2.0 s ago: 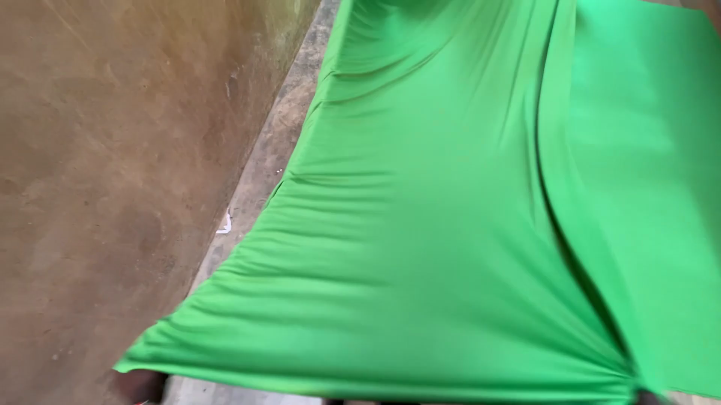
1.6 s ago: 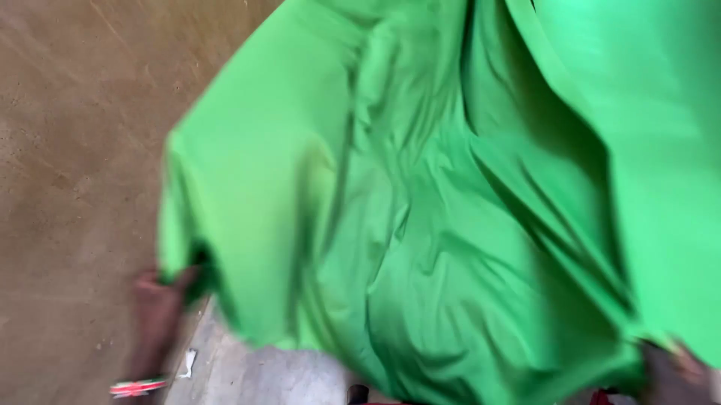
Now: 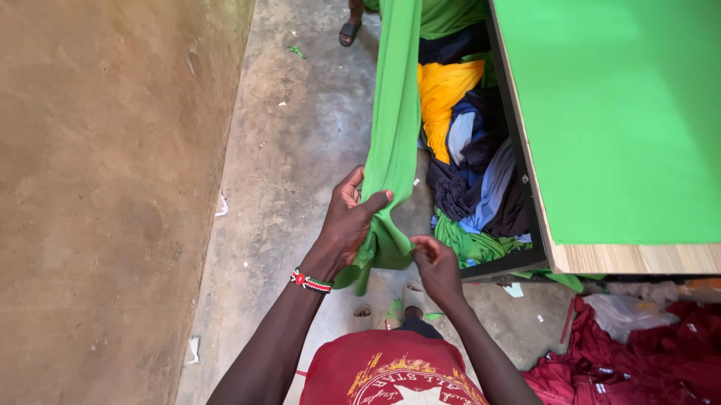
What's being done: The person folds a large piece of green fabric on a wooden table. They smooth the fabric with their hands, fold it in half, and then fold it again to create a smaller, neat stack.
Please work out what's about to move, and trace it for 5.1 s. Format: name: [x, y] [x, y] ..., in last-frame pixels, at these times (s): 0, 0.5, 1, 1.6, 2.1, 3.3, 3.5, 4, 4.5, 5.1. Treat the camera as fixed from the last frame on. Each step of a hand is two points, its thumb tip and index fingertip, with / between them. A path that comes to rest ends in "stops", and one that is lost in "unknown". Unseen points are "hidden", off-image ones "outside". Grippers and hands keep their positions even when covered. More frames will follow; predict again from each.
large green fabric sheet: [392, 135] [409, 160] [441, 169] [394, 151] [389, 132] [400, 144] [388, 149] [381, 150] [382, 143] [392, 126]
left hand: [395, 190]/[387, 173] [367, 195]/[370, 182] [360, 236]/[363, 223] [387, 203]/[383, 197] [384, 242]/[373, 241] [395, 261]/[397, 265] [394, 264]/[393, 274] [392, 271]/[393, 281] [388, 264]/[393, 273] [410, 232]/[392, 252]
right hand: [409, 249]/[405, 240] [512, 271]/[505, 261] [557, 249]/[553, 247] [438, 211]/[438, 208] [431, 220]/[428, 216] [401, 274]/[404, 275] [398, 282]/[400, 276] [396, 291]/[400, 288] [392, 286]/[394, 282] [423, 231]/[410, 218]

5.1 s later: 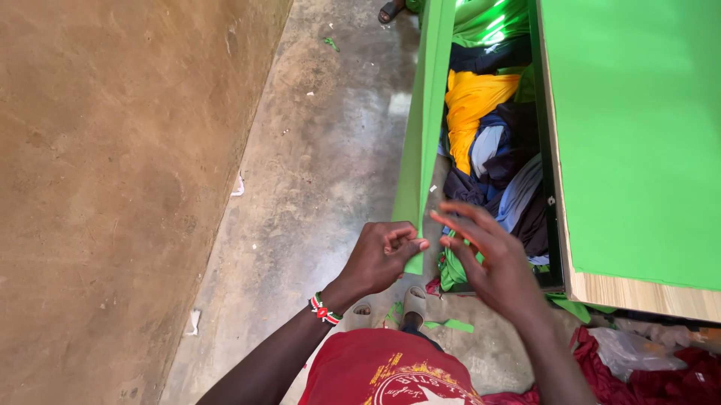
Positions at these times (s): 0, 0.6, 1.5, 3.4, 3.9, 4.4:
large green fabric sheet: [424, 129] [449, 97] [445, 115] [382, 113] [430, 167] [609, 153]
left hand: [426, 238]/[406, 255] [435, 214]/[428, 219] [467, 221]/[457, 230] unknown
right hand: [442, 239]/[430, 223] [441, 195]/[436, 201] [441, 238]/[452, 235] [466, 278]/[459, 281] [630, 298]/[591, 275] outside

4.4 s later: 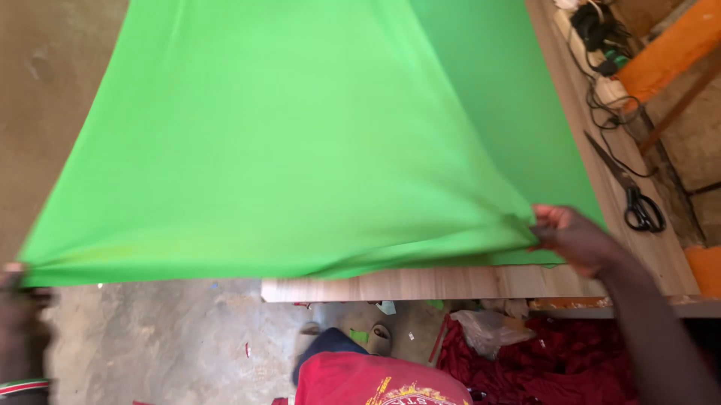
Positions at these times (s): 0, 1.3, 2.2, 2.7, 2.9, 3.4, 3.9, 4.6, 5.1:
large green fabric sheet: [282, 146] [419, 106] [410, 122] [412, 128] [414, 129] [421, 148] [433, 159] [431, 166] [437, 164]
right hand: [519, 225]/[513, 220] [610, 166]/[611, 174] [608, 199]/[609, 207] [612, 217]/[617, 221] [611, 223]/[615, 228] [612, 233]/[616, 237] [615, 241]/[620, 244] [617, 246]/[623, 250] [617, 246]/[623, 250]

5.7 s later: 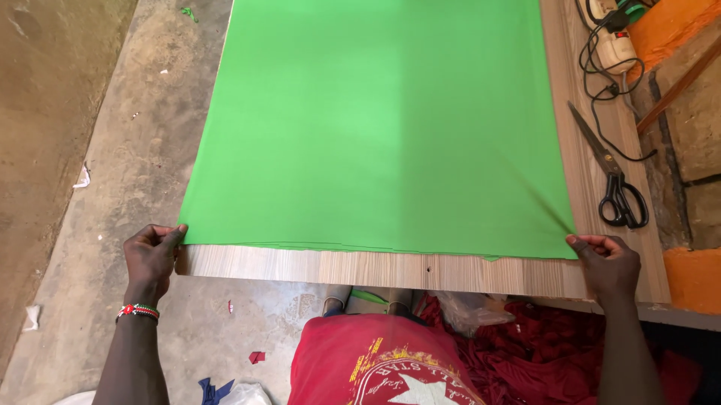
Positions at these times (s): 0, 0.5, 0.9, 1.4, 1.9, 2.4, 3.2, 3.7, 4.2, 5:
large green fabric sheet: [383, 133] [391, 139] [390, 129] [391, 125] [393, 130] [376, 123] [389, 81] stops
left hand: [184, 226]/[178, 236] [183, 228]/[179, 236] [186, 228]/[182, 235] [186, 229]/[183, 234] [186, 236]/[185, 240] [209, 211]/[194, 198] [455, 117]/[438, 86] [459, 113]/[441, 83] [459, 109]/[443, 74] [403, 38]/[374, 8]
right hand: [571, 240]/[579, 243] [571, 238]/[581, 243] [572, 238]/[581, 243] [571, 235]/[584, 249] [572, 241]/[583, 254] [570, 242]/[583, 252] [574, 251]/[585, 251] [465, 95]/[476, 67] [504, 65]/[528, 39] [503, 58]/[527, 37]

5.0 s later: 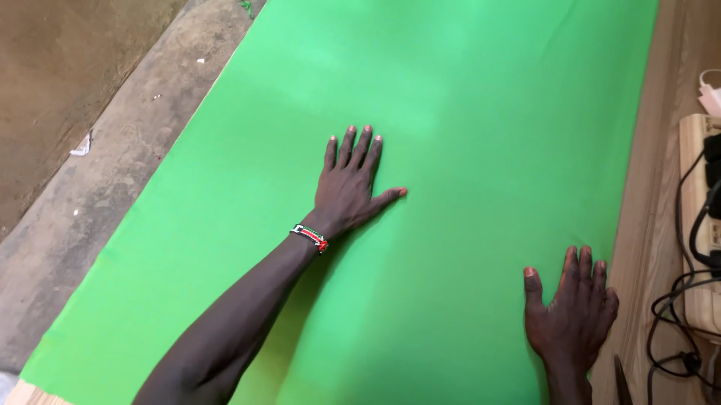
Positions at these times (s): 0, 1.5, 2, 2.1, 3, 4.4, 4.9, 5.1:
left hand: [404, 188]/[380, 134] [286, 389]/[261, 322] [216, 322]/[194, 266] [189, 318]/[163, 260] [188, 337]/[158, 284] [320, 307]/[324, 252] [328, 307]/[330, 251] [329, 305]/[330, 251]
right hand: [530, 272]/[575, 248] [302, 358]/[328, 313] [299, 356]/[327, 309] [297, 356]/[326, 307] [298, 351]/[324, 306] [341, 371]/[390, 337] outside outside

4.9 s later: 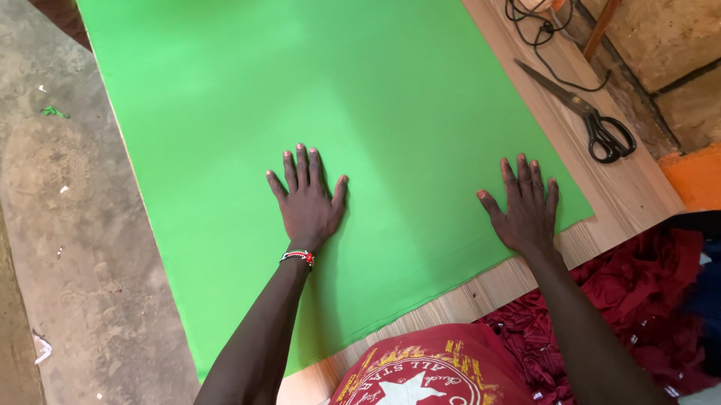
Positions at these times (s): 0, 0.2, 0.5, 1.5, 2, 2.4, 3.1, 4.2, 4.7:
left hand: [347, 178]/[315, 153] [346, 177]/[315, 154] [345, 177]/[313, 153] [350, 187]/[319, 162] [400, 300]/[393, 257] [411, 218]/[385, 175] [312, 274]/[271, 247] [404, 241]/[369, 196] [418, 278]/[392, 228]
right hand: [482, 195]/[506, 163] [498, 200]/[523, 170] [514, 205]/[541, 180] [525, 212]/[555, 190] stops

